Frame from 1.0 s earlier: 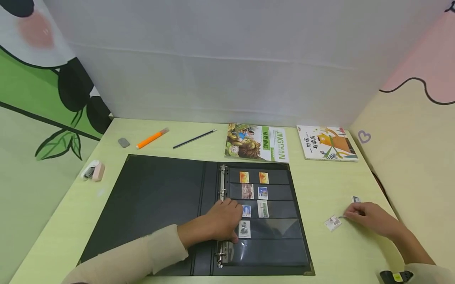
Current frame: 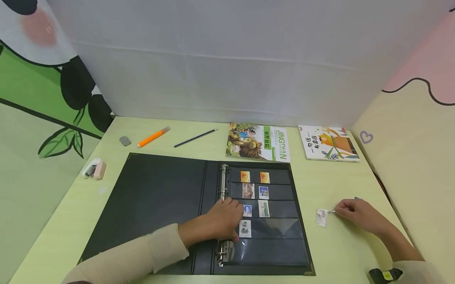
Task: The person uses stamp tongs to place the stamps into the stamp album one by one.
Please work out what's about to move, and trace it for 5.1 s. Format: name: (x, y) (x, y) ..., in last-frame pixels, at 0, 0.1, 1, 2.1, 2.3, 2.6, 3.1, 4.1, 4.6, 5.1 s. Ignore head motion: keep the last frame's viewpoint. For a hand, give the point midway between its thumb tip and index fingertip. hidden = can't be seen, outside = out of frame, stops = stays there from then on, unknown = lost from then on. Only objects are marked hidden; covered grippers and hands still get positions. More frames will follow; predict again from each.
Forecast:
metal stamp tongs: (331, 211) (333, 207) (276, 212) (372, 199) (371, 200) (359, 199) (345, 185) (257, 227) stops
pale white and pink stamp: (321, 218) (321, 213) (266, 227) (268, 228) (268, 228) (268, 228) (268, 228) (268, 228) hidden hidden
long blue-grey landscape stamp: (357, 199) (357, 199) (357, 199) (357, 199) (357, 199) (355, 206) (337, 193) (261, 243) (257, 253) (257, 254)
left hand: (233, 228) (233, 228) (235, 230) (231, 250) (231, 248) (230, 246) (232, 248) stops
right hand: (329, 210) (328, 205) (269, 212) (367, 199) (365, 200) (356, 199) (341, 184) (252, 223) (245, 237) (245, 237)

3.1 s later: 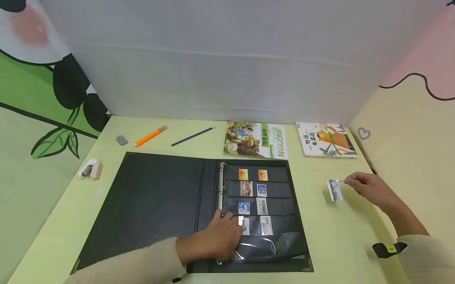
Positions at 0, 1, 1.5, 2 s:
metal stamp tongs: (343, 181) (255, 225) stops
long blue-grey landscape stamp: (335, 190) (259, 241) (255, 251) (255, 252)
right hand: (339, 181) (251, 221) (244, 235) (244, 235)

